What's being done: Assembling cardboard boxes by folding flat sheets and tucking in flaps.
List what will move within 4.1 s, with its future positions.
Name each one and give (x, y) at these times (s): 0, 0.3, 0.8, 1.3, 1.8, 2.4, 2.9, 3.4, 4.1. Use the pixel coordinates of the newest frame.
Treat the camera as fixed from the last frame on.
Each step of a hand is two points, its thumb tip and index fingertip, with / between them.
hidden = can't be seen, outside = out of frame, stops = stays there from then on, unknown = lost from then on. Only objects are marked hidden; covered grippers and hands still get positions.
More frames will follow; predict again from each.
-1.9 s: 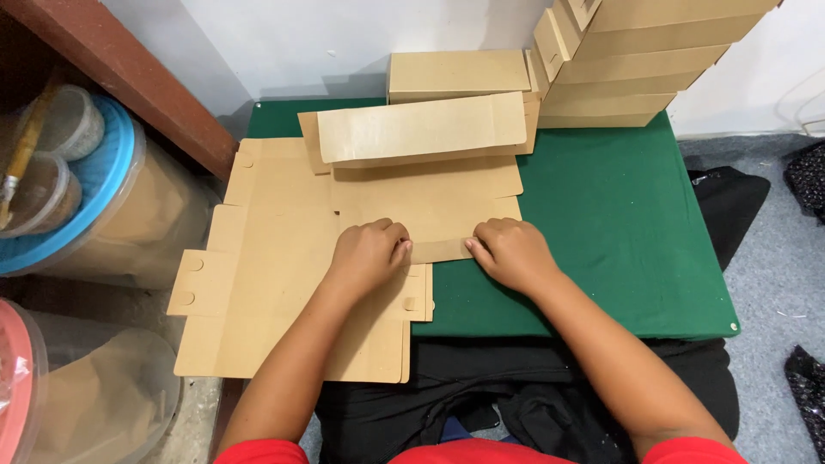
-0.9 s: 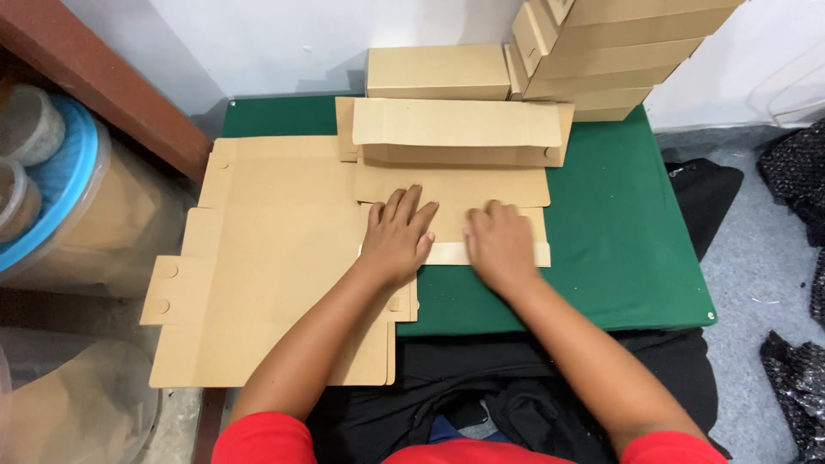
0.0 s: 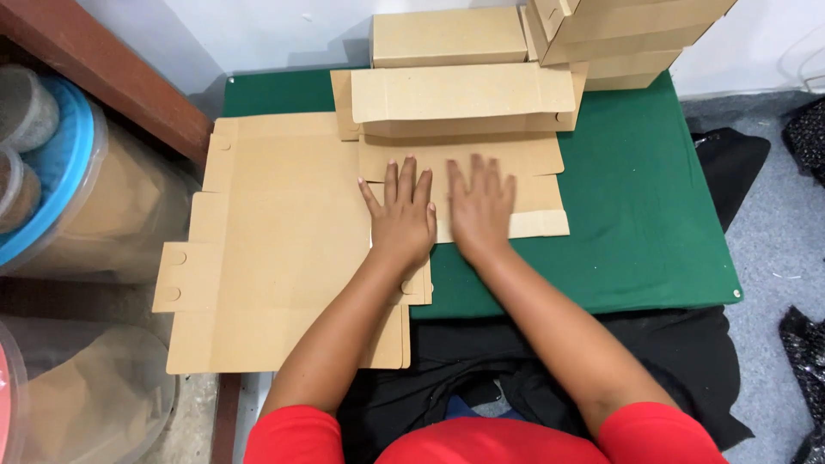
left hand: (429, 204)/(428, 173) (427, 204)/(424, 175) (429, 200)/(425, 173) (415, 195)/(413, 168) (403, 193)/(398, 168) (405, 193)/(402, 167) (404, 198)/(399, 173) (408, 196)/(406, 171) (446, 241)/(445, 218)
right hand: (453, 199)/(453, 161) (463, 192)/(453, 160) (548, 173)/(545, 149) (455, 180)/(454, 154) (487, 179)/(475, 148) (427, 188)/(414, 161) (537, 181)/(536, 149) (469, 189)/(454, 157) (490, 238)/(492, 226)

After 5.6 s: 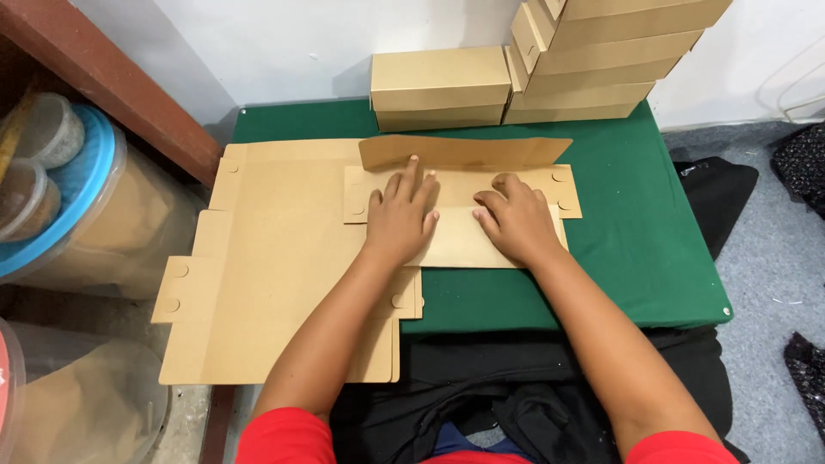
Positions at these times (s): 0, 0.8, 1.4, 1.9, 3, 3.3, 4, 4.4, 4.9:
left hand: (434, 212)/(431, 176) (453, 208)/(454, 182) (401, 211)/(402, 193) (393, 209)/(393, 189) (393, 209)/(394, 191) (394, 210)/(395, 190) (472, 245)/(457, 207) (421, 233)/(409, 200) (438, 254)/(425, 218)
right hand: (479, 214)/(479, 198) (459, 214)/(464, 185) (488, 210)/(504, 180) (446, 213)/(435, 184) (544, 209)/(536, 174) (468, 217)/(477, 185) (520, 211)/(536, 184) (525, 213)/(543, 184) (492, 243)/(500, 205)

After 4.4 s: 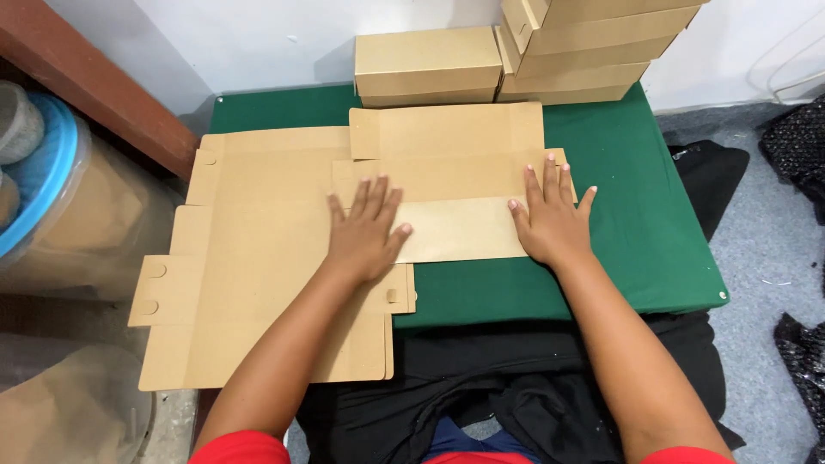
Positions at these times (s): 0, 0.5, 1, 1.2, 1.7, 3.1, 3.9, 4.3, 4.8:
brown cardboard box blank: (451, 182) (455, 190) (449, 186) (451, 184) (451, 184) (452, 184) (453, 185) (451, 191) (432, 185)
left hand: (409, 225)/(396, 192) (426, 247)/(412, 210) (458, 243)/(442, 204) (416, 232)/(404, 196) (447, 243)/(438, 205) (401, 211)/(385, 178) (458, 238)/(447, 201) (456, 256)/(451, 198) (446, 241)/(445, 211)
right hand: (514, 202)/(532, 172) (481, 234)/(488, 195) (457, 229)/(483, 190) (496, 224)/(514, 184) (468, 230)/(482, 192) (505, 218)/(527, 182) (471, 234)/(484, 196) (501, 229)/(514, 200) (557, 195)/(553, 191)

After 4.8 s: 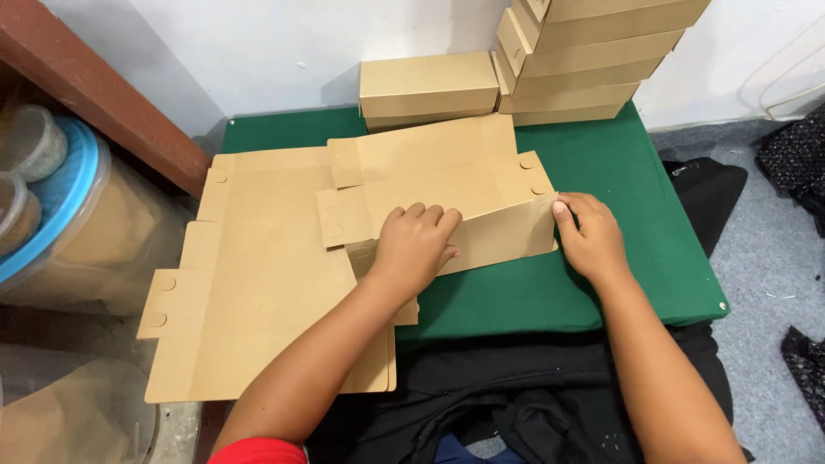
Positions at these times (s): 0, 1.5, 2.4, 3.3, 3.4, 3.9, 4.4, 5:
brown cardboard box blank: (438, 197) (435, 215) (415, 170) (431, 195) (435, 203) (434, 218) (444, 259) (442, 260)
left hand: (452, 251)/(451, 222) (333, 196)/(340, 177) (315, 211)/(307, 190) (328, 183)/(316, 159) (328, 188)/(320, 164) (329, 191)/(321, 169) (327, 175)/(344, 189) (347, 158)/(342, 160)
right hand: (559, 208)/(554, 206) (574, 203)/(572, 217) (528, 189)/(548, 169) (564, 210)/(557, 226) (557, 229)/(557, 250) (546, 190)/(558, 167) (568, 166)/(553, 166) (599, 155)/(557, 151)

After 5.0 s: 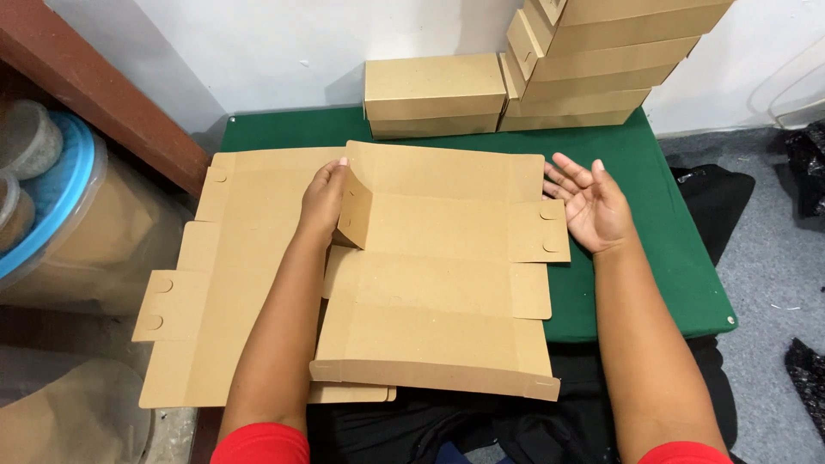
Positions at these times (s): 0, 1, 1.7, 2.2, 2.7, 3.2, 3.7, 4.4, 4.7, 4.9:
brown cardboard box blank: (441, 267) (451, 267) (451, 263) (450, 258) (447, 259) (452, 258) (454, 258) stops
left hand: (343, 163)/(338, 165) (439, 213)/(409, 182) (425, 202)/(401, 173) (427, 198)/(403, 169) (424, 198)/(398, 168) (426, 197)/(399, 167) (431, 200)/(403, 169) (446, 192)/(411, 161) (452, 199)/(411, 168) (454, 200)/(415, 168)
right hand: (600, 160)/(558, 155) (441, 228)/(458, 187) (467, 198)/(483, 168) (454, 199)/(477, 161) (449, 230)/(467, 185) (449, 190)/(472, 153) (460, 190)/(481, 158) (466, 188)/(498, 151) (461, 193)/(493, 157) (460, 201)/(486, 164)

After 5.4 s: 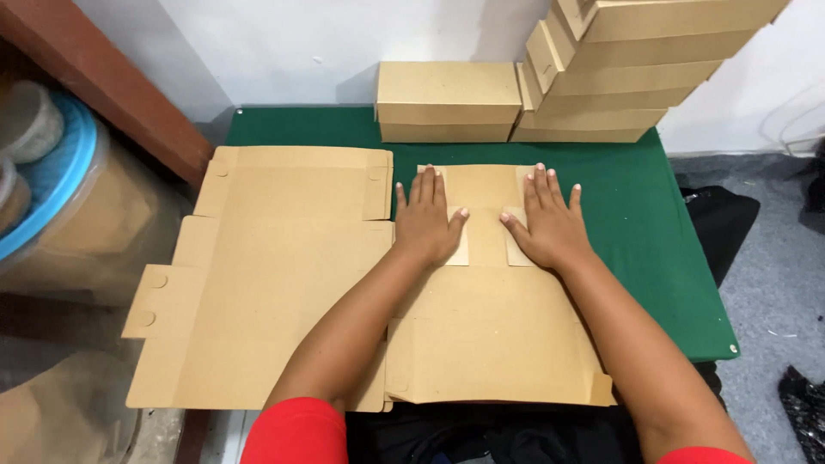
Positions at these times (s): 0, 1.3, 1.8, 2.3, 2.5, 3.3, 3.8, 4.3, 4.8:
brown cardboard box blank: (490, 281) (492, 277) (488, 283) (490, 284) (486, 278) (484, 244) (473, 200) (461, 159) (460, 170)
left hand: (464, 207)/(440, 178) (458, 193)/(433, 168) (477, 215)/(447, 179) (479, 230)/(471, 196) (471, 223)/(475, 193) (420, 166)/(418, 145) (400, 108)/(395, 100) (384, 95)/(325, 42) (353, 177)/(360, 174)
right hand: (504, 215)/(529, 180) (481, 228)/(507, 184) (488, 200)/(518, 165) (488, 218)/(520, 184) (515, 196)/(522, 167) (544, 216)/(549, 173) (573, 179)/(613, 126) (553, 183)/(549, 177) (564, 183)/(550, 178)

